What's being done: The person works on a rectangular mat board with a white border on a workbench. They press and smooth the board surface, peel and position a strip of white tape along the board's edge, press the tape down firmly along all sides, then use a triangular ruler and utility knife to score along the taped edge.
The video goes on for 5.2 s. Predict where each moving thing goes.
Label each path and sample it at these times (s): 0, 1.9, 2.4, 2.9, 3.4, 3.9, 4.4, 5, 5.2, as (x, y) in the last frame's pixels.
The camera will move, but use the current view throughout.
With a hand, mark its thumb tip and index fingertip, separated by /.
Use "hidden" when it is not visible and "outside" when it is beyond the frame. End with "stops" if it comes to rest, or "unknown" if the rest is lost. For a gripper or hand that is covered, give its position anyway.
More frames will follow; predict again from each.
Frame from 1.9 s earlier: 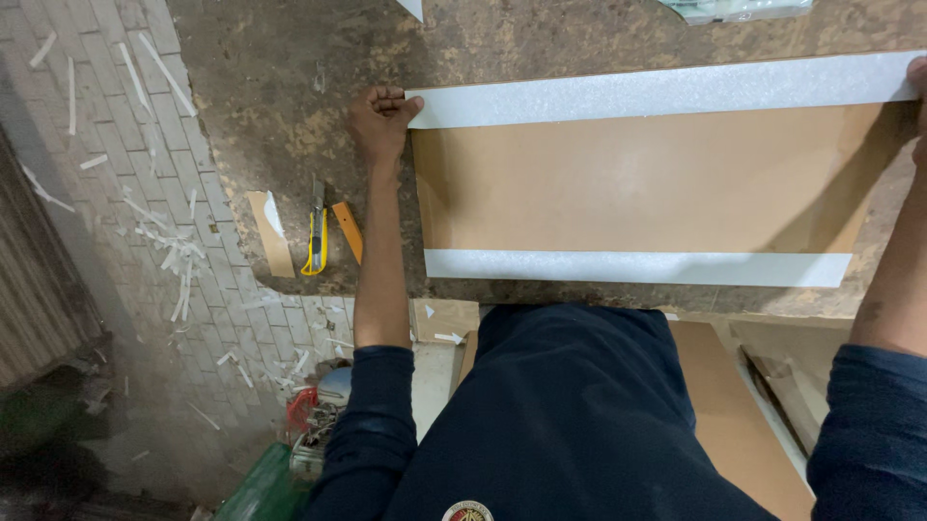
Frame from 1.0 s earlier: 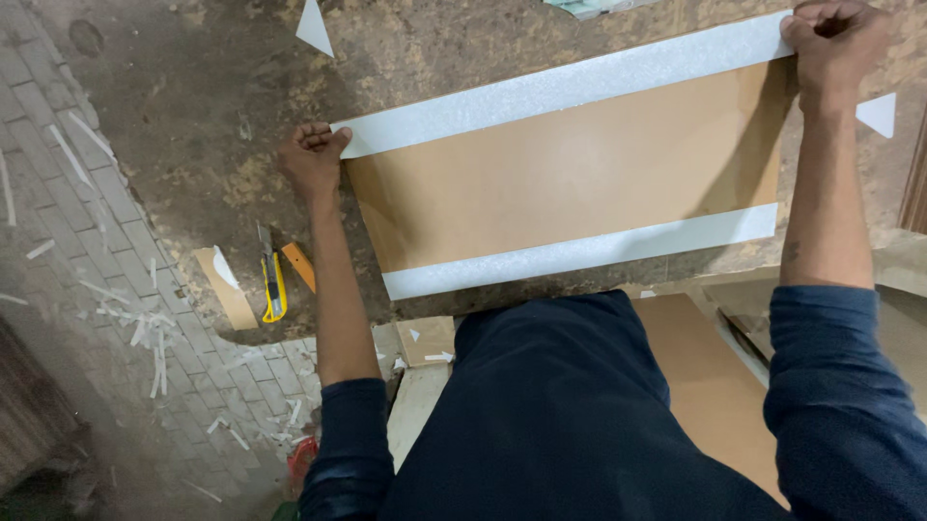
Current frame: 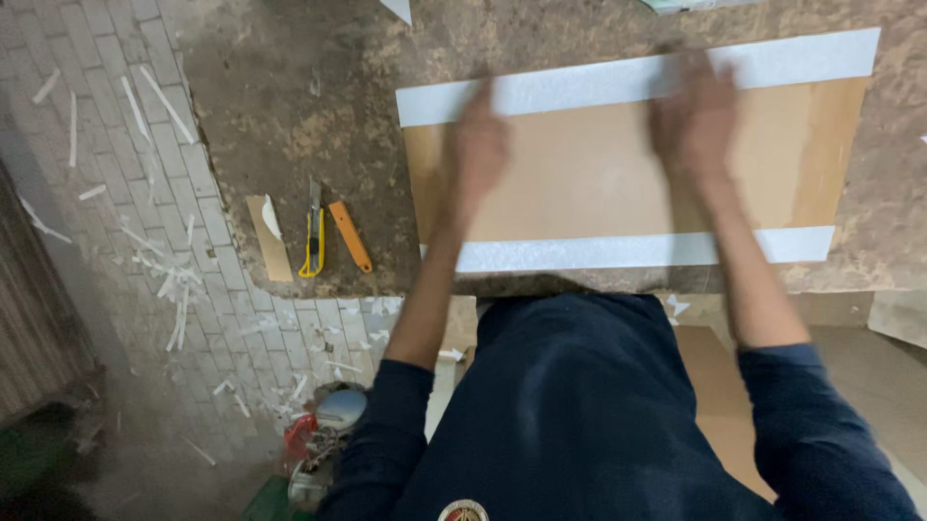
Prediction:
long white paper strip: (630, 80) (604, 63) stops
short white paper strip: hidden hidden outside outside (466, 260) (470, 174) (472, 174) (443, 163) (445, 159)
left hand: (494, 106)/(488, 62) (431, 140)/(385, 103) (399, 326)/(371, 316) (406, 291)/(358, 275) (461, 283)/(452, 269) (483, 246)/(459, 221) (495, 236)/(486, 213) (448, 235)/(432, 226) (451, 233)/(429, 228)
right hand: (681, 83)/(686, 51) (695, 6)/outside outside (466, 5)/outside (463, 227)/(462, 220) (440, 110)/(438, 104) (446, 125)/(444, 115) (418, 65)/(414, 54) (419, 60)/(414, 53)

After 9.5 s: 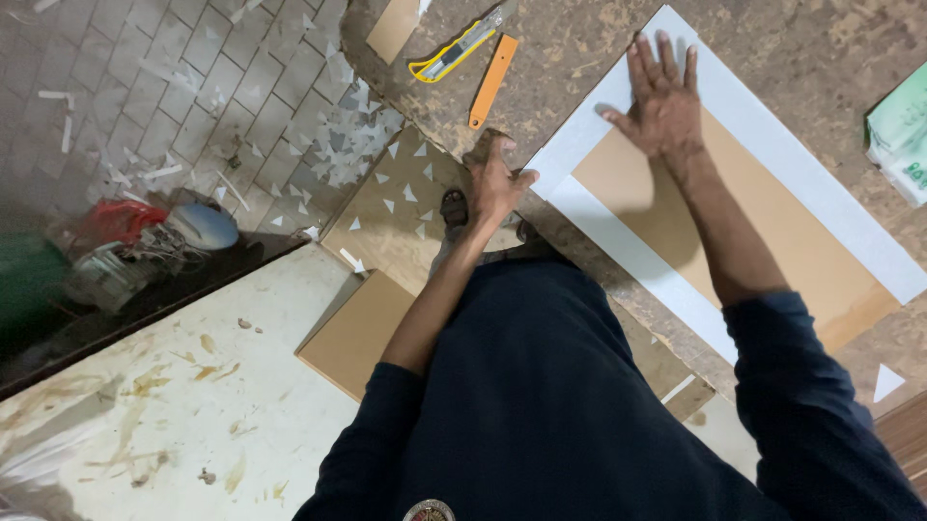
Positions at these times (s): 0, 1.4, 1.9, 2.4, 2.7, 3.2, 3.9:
short white paper strip: hidden outside outside (796, 60) (740, 159) (644, 369) (808, 322)
left hand: (538, 173)/(512, 140) (458, 230)/(438, 210) (426, 284)/(402, 266) (449, 268)/(432, 245) (510, 251)/(486, 214) (607, 378)/(618, 356) (714, 357)/(718, 344)

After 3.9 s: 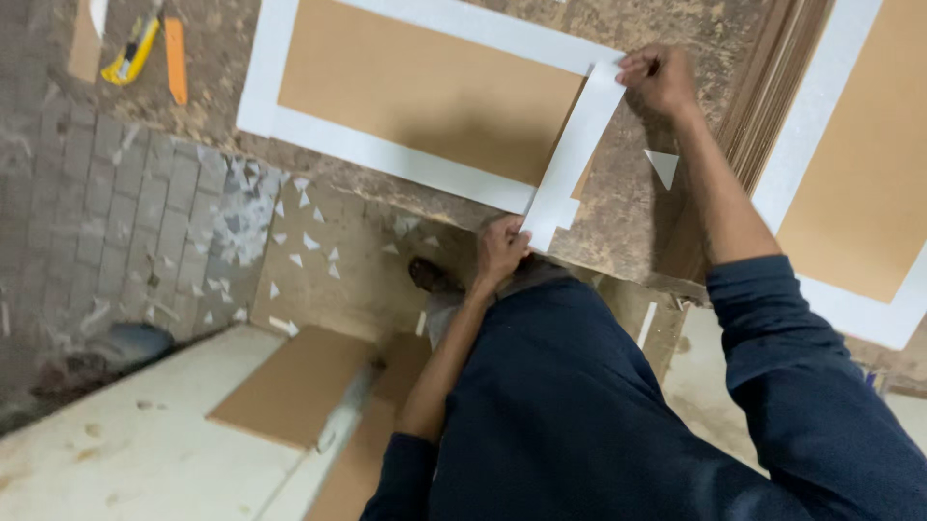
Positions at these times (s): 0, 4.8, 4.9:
left hand: (528, 229)/(530, 217) (549, 215)/(542, 216) (550, 214)/(543, 216)

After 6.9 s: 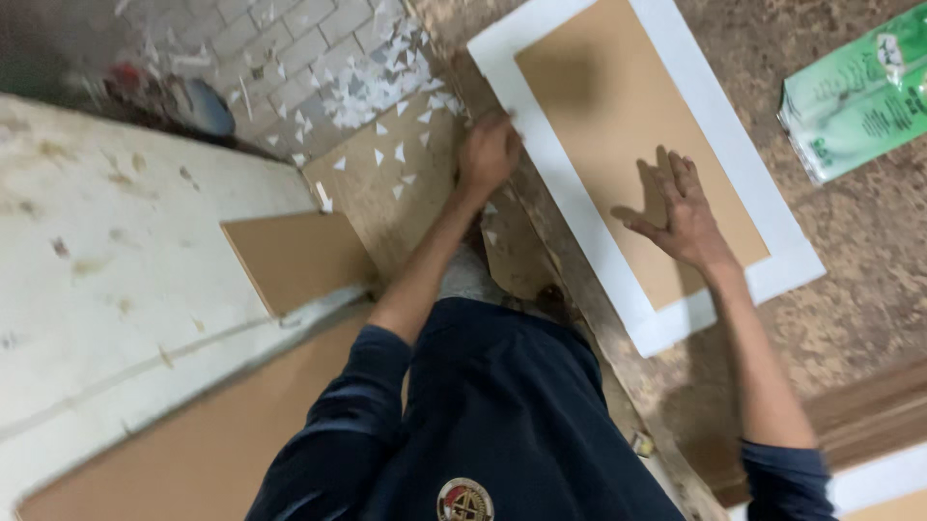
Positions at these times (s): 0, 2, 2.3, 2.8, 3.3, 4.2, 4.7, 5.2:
flat orange plastic tool: hidden hidden (498, 76) (491, 67) (570, 206) (619, 308) (693, 303) (746, 288)
right hand: (629, 227)/(655, 168) (510, 131)/(598, 111) (506, 133)/(594, 117) (534, 154)/(576, 130) (602, 322)/(638, 327) (610, 332)/(633, 327) (605, 329)/(632, 324) (601, 329)/(633, 327)

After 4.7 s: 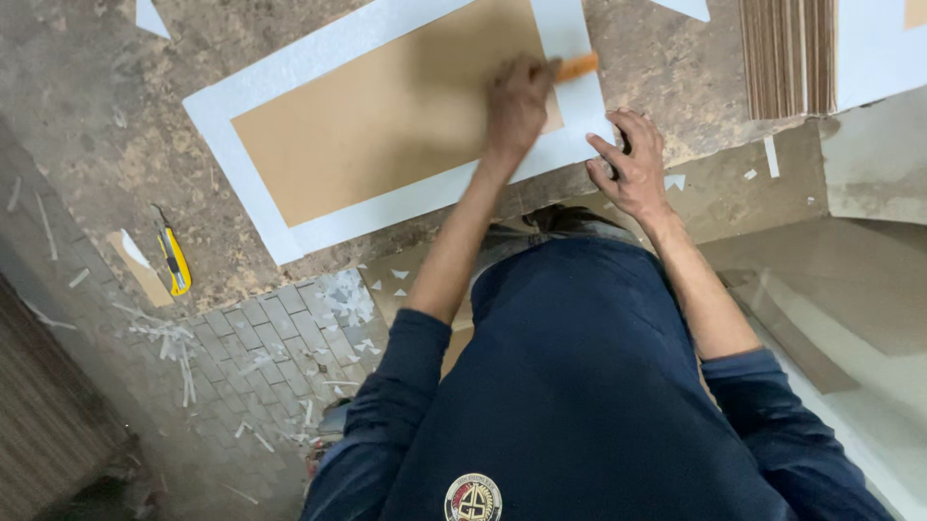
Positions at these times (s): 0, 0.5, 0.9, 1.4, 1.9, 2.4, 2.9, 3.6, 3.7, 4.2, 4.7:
flat orange plastic tool: (569, 69) (561, 4) (528, 52) (286, 61) (207, 89) (226, 107) (161, 75) outside outside outside outside
left hand: (548, 72)/(568, 45) outside (510, 63)/(512, 36) (284, 63)/(267, 47) (209, 93)/(190, 81) (222, 110)/(207, 92) (164, 86)/(148, 73) outside outside outside outside
right hand: (588, 164)/(587, 136) (588, 167)/(591, 134) (588, 165)/(596, 123) (592, 156)/(592, 118) (574, 155)/(595, 109) (569, 155)/(595, 104) (571, 154)/(595, 102) (571, 158)/(597, 106) stops

